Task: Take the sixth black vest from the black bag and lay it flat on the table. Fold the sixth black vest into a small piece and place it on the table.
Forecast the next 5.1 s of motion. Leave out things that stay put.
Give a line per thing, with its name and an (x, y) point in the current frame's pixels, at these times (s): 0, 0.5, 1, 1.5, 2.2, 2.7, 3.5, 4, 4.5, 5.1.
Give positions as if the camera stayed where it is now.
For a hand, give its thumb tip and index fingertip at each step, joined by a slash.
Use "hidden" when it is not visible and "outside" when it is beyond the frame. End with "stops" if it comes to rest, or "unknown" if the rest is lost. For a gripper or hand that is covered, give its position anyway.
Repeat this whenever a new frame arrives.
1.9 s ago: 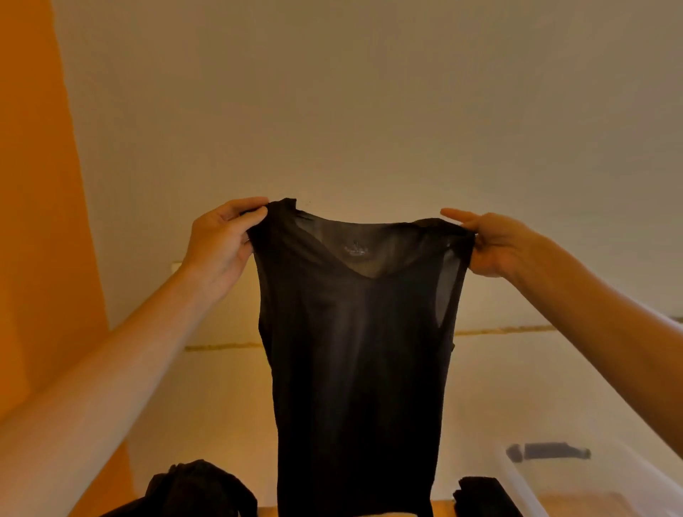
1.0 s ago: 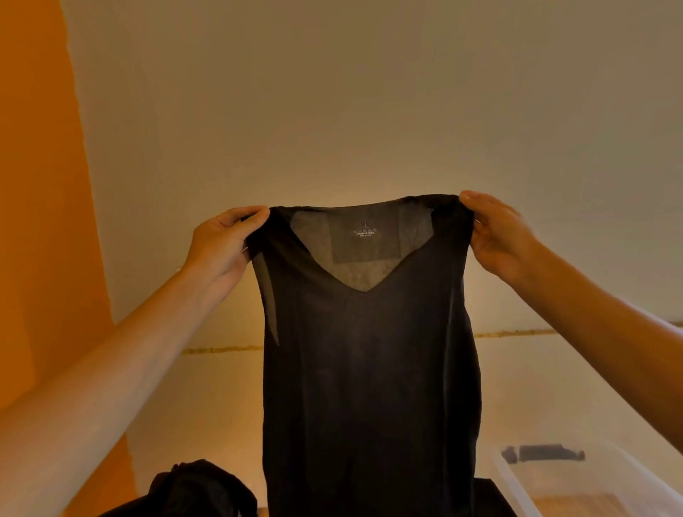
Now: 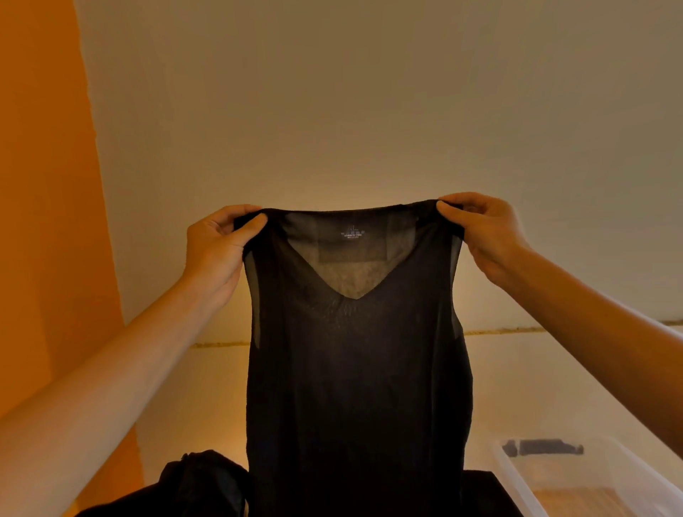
black V-neck vest: (356, 373) (361, 375) (367, 415) outside outside outside outside outside outside outside
left hand: (262, 219)/(260, 207) (257, 213)/(258, 206) (238, 217)/(255, 211) (158, 235)/(169, 223) (283, 418)/(285, 422) (303, 457)/(302, 460) (334, 497)/(326, 486) outside outside outside
right hand: (443, 205)/(440, 198) (442, 189)/(441, 191) (464, 184)/(476, 202) (533, 171)/(558, 200) (410, 401)/(418, 414) (404, 446)/(412, 456) (376, 481)/(387, 471) outside outside outside

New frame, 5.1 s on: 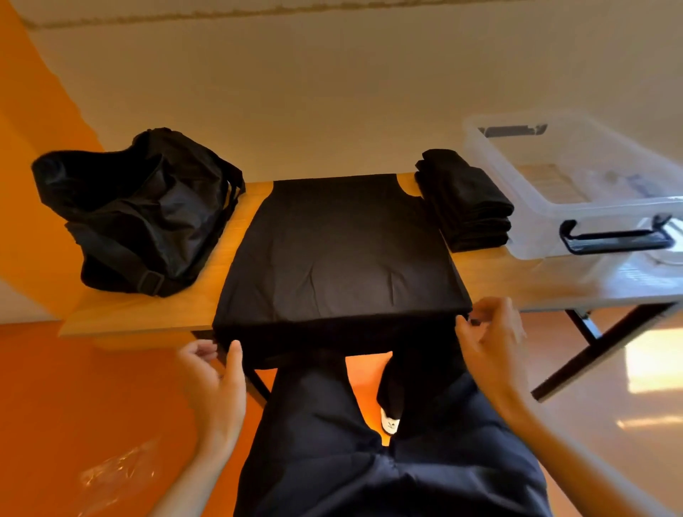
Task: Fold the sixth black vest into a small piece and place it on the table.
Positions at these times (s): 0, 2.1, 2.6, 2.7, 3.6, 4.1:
black V-neck vest: (341, 267) (341, 309) (344, 308) (343, 314) (334, 243) (334, 232)
left hand: (237, 339)/(217, 342) (193, 409)/(210, 390) (194, 421)/(202, 408) (194, 424)/(197, 409) (203, 224)/(207, 229) (229, 191)/(229, 199)
right hand: (461, 317)/(473, 312) (497, 399)/(476, 374) unknown

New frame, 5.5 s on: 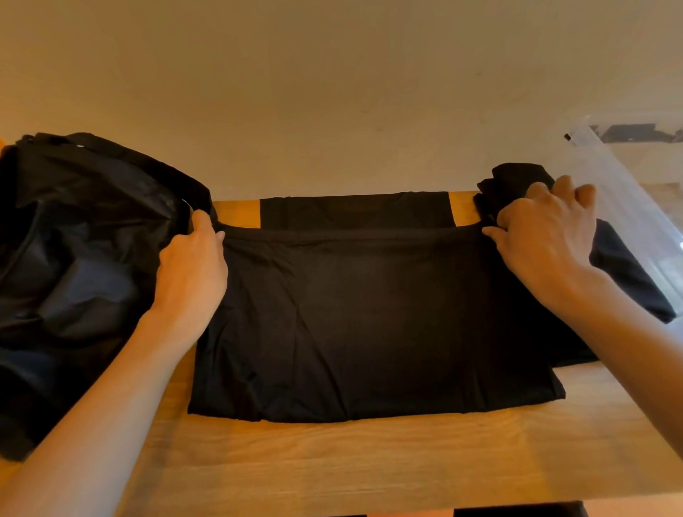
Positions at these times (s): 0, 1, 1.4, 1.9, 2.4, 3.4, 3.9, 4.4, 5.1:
black V-neck vest: (363, 314) (357, 333) (356, 360) (360, 358) (363, 361) (358, 342) (363, 375) (360, 375) (362, 341)
left hand: (216, 229)/(200, 227) (289, 363)/(266, 309) (250, 324)/(244, 300) (224, 285)/(225, 278) (212, 258)/(215, 252) (217, 362)/(204, 313) (179, 443)/(169, 457) (155, 451)/(144, 450) (211, 270)/(205, 263)
right hand: (488, 226)/(509, 228) (412, 317)/(430, 267) (448, 294)/(454, 259) (483, 271)/(495, 279) (509, 255)/(509, 265) (404, 312)/(413, 262) (266, 494)/(282, 396) (267, 495)/(287, 401) (312, 412)/(333, 341)

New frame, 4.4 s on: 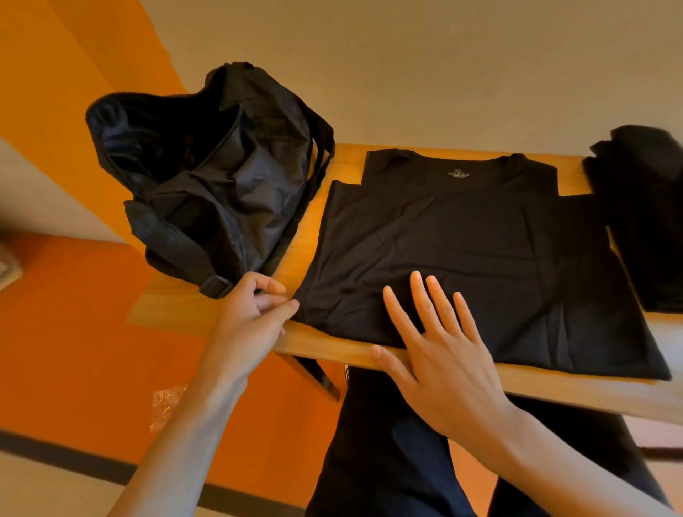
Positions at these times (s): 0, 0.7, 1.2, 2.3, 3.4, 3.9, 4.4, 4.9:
black V-neck vest: (464, 267) (458, 260) (460, 259) (464, 271) (447, 284) (444, 277) (458, 270) (454, 283)
left hand: (295, 293)/(287, 291) (333, 190)/(328, 185) (336, 174)/(336, 156) (400, 303)/(373, 253) (392, 156)/(384, 142) (393, 141)/(396, 136) (387, 174)/(394, 166) (371, 224)/(384, 207)
right hand: (375, 342)/(391, 288) (415, 293)/(434, 251) (433, 290)/(446, 244) (574, 310)/(598, 271) (529, 158)/(529, 156) (517, 156)/(518, 152) (534, 182)/(540, 176) (545, 236)/(539, 229)

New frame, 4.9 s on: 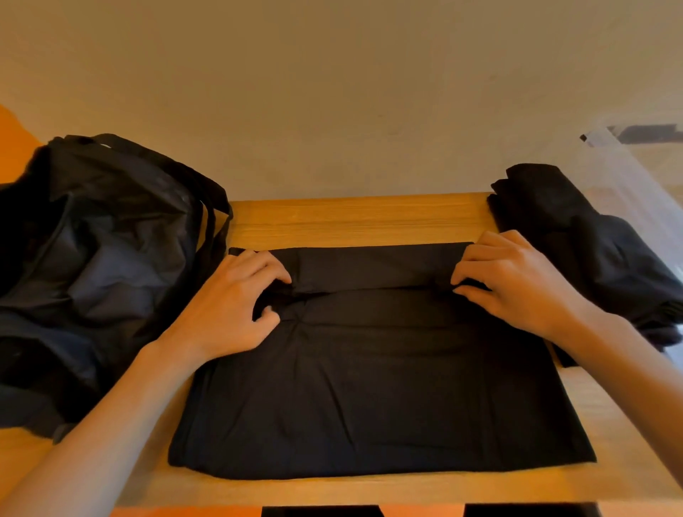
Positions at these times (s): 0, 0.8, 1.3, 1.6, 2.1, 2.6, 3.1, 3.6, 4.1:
black V-neck vest: (376, 362) (369, 358) (363, 360) (362, 355) (366, 360) (362, 360) (370, 354) (373, 358) (376, 354)
left hand: (277, 304)/(290, 281) (294, 307)/(274, 246) (283, 281)/(262, 234) (265, 299)/(252, 255) (364, 277)/(373, 242) (432, 291)/(456, 266) (434, 315)/(462, 273) (423, 361)/(459, 304) (320, 332)/(308, 271)
right hand: (460, 295)/(454, 287) (403, 284)/(425, 235) (312, 289)/(327, 241) (265, 304)/(265, 260) (442, 319)/(443, 282) (479, 272)/(496, 265) (491, 268)/(500, 251) (465, 275)/(487, 245) (437, 289)/(441, 250)

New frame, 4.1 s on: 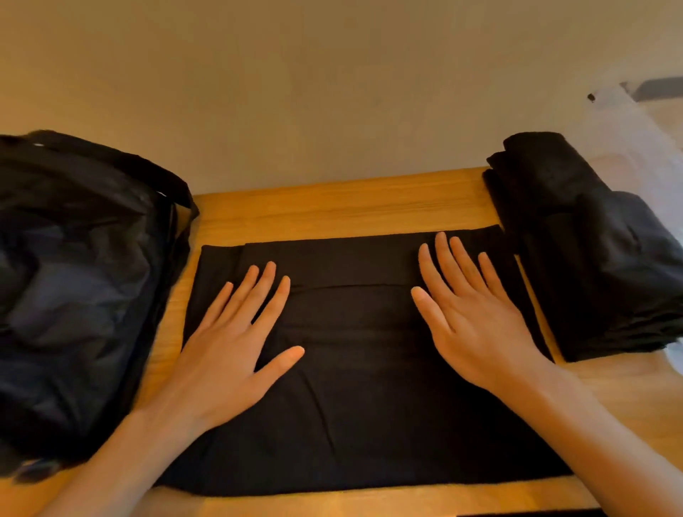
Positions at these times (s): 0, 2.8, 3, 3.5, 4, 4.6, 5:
black V-neck vest: (361, 360) (347, 402) (342, 382) (342, 343) (343, 323) stops
left hand: (298, 341)/(283, 272) (103, 457)/(130, 421) (124, 413)/(133, 390) (155, 329)/(159, 331) (168, 287)/(168, 289) (273, 312)/(256, 260) (250, 338)/(223, 277)
right hand: (424, 286)/(429, 239) (600, 407)/(575, 375) (563, 344)/(552, 331) (527, 273)/(529, 274) (504, 252)/(518, 253) (421, 279)/(427, 238) (432, 294)/(443, 244)

